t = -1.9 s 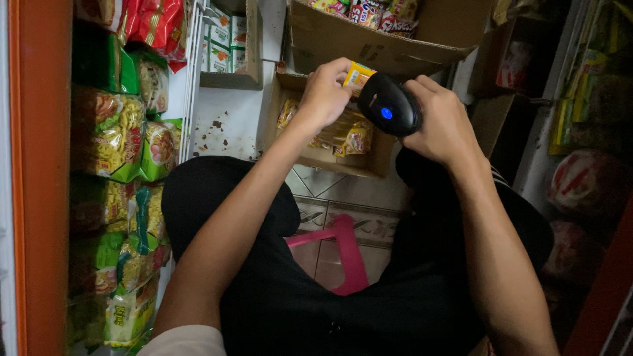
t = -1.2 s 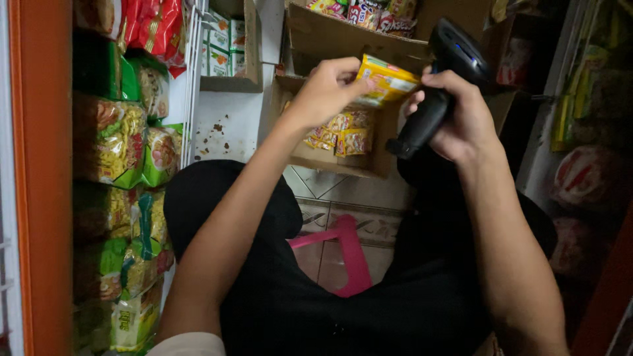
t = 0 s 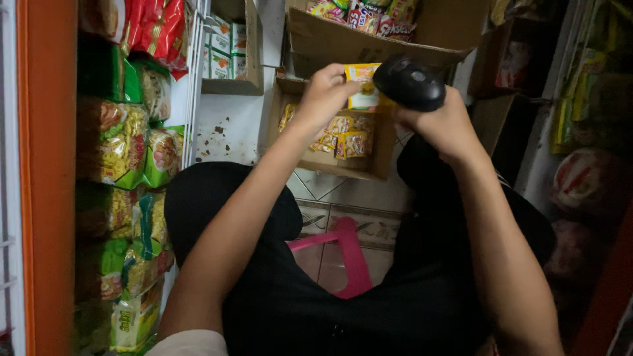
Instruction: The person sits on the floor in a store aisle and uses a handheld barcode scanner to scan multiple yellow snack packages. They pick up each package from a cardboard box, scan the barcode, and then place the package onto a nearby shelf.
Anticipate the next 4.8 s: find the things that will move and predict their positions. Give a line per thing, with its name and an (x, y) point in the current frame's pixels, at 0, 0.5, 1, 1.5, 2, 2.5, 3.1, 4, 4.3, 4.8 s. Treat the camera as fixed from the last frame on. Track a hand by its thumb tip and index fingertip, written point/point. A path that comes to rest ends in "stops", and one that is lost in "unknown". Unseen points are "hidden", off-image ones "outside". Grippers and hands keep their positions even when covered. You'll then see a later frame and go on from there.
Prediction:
black handheld barcode scanner: (410, 87) (421, 115) (394, 119) (382, 135) (410, 106) (418, 109) (404, 99) (409, 93) (419, 96) (386, 115)
strip of yellow Masako sachets: (364, 87) (374, 108) (355, 104) (359, 106) (361, 104) (365, 103) (362, 110) (359, 77) (371, 88) (364, 81)
left hand: (358, 84)/(359, 77) (358, 128)/(357, 106) (353, 109)/(351, 103) (348, 116)/(350, 99) (347, 93)/(355, 81) (356, 109)/(340, 60) (359, 103)/(358, 88) (345, 79)/(350, 65) (357, 94)/(356, 67) (350, 90)/(355, 70)
right hand: (394, 115)/(401, 100) (403, 116)/(403, 107) (406, 142)/(408, 115) (400, 159)/(393, 126) (394, 130)/(394, 115) (397, 118)/(394, 108) (395, 123)/(400, 108) (391, 124)/(392, 108) (401, 106)/(399, 93) (403, 140)/(398, 107)

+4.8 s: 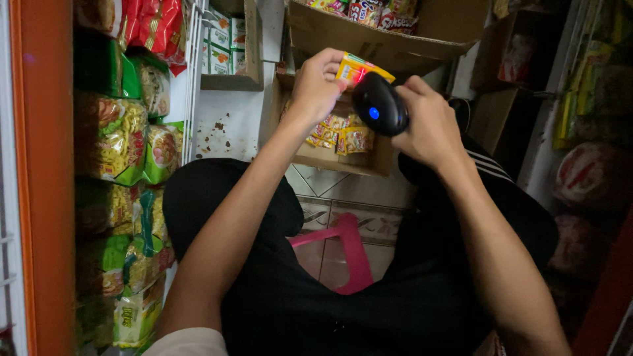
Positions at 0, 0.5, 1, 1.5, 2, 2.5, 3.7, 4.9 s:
black handheld barcode scanner: (382, 106) (378, 110) (422, 80) (449, 59) (386, 103) (374, 117) (399, 89) (435, 157)
strip of yellow Masako sachets: (360, 72) (360, 73) (364, 77) (337, 49) (347, 84) (360, 84) (354, 106) (355, 166)
left hand: (346, 82)/(351, 61) (347, 84)/(351, 65) (355, 82)/(355, 45) (333, 55)/(316, 6) (344, 92)/(351, 51) (343, 94)/(355, 50) (344, 102)/(349, 62) (345, 79)/(351, 87)
right hand: (399, 131)/(394, 98) (395, 136)/(389, 104) (400, 95)/(398, 83) (419, 84)/(419, 66) (399, 128)/(396, 95) (390, 140)/(380, 106) (402, 118)/(410, 94) (445, 189)/(415, 165)

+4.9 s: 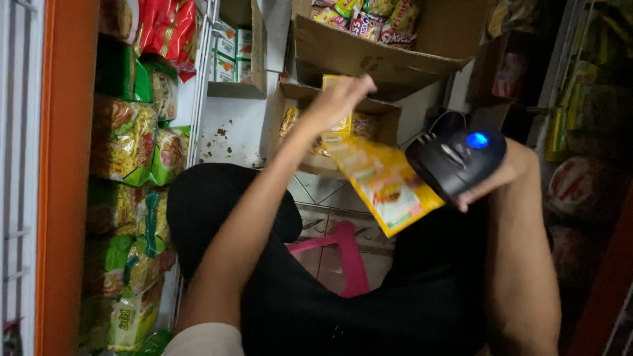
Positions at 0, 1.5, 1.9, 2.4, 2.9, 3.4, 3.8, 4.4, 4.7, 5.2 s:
black handheld barcode scanner: (455, 164) (447, 82) (452, 84) (461, 84) (455, 74) (446, 73) (439, 67) (460, 84) (411, 126) (437, 78)
strip of yellow Masako sachets: (371, 168) (393, 82) (390, 71) (380, 83) (396, 78) (388, 86) (386, 75) (387, 92) (371, 96) (384, 102)
left hand: (367, 81)/(371, 90) (362, 90)/(376, 44) (361, 80)/(367, 12) (365, 81)/(354, 35) (380, 88)/(381, 43) (378, 92)/(378, 51) (379, 82)/(380, 43) (381, 96)/(371, 65) (365, 101)/(364, 75) (338, 133)/(370, 123)
right hand: (463, 197)/(433, 170) (428, 92)/(421, 81) (444, 88)/(432, 82) (452, 79)/(444, 71) (423, 79)/(431, 70) (415, 83)/(421, 70) (404, 93)/(413, 78) (416, 97)/(429, 86) (381, 139)/(387, 124) (407, 90)/(415, 71)

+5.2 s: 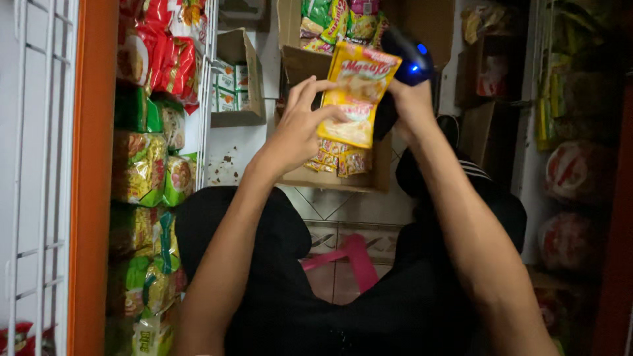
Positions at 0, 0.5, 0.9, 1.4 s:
black handheld barcode scanner: (407, 63) (399, 68) (420, 78) (389, 96)
strip of yellow Masako sachets: (356, 94) (348, 82) (355, 116) (330, 111)
left hand: (314, 131)/(343, 117) (341, 83)/(332, 60) (301, 102)/(310, 107) (316, 80)/(275, 47)
right hand: (378, 79)/(384, 59) (371, 92)/(374, 70) (383, 118)/(388, 86) (368, 139)/(366, 102)

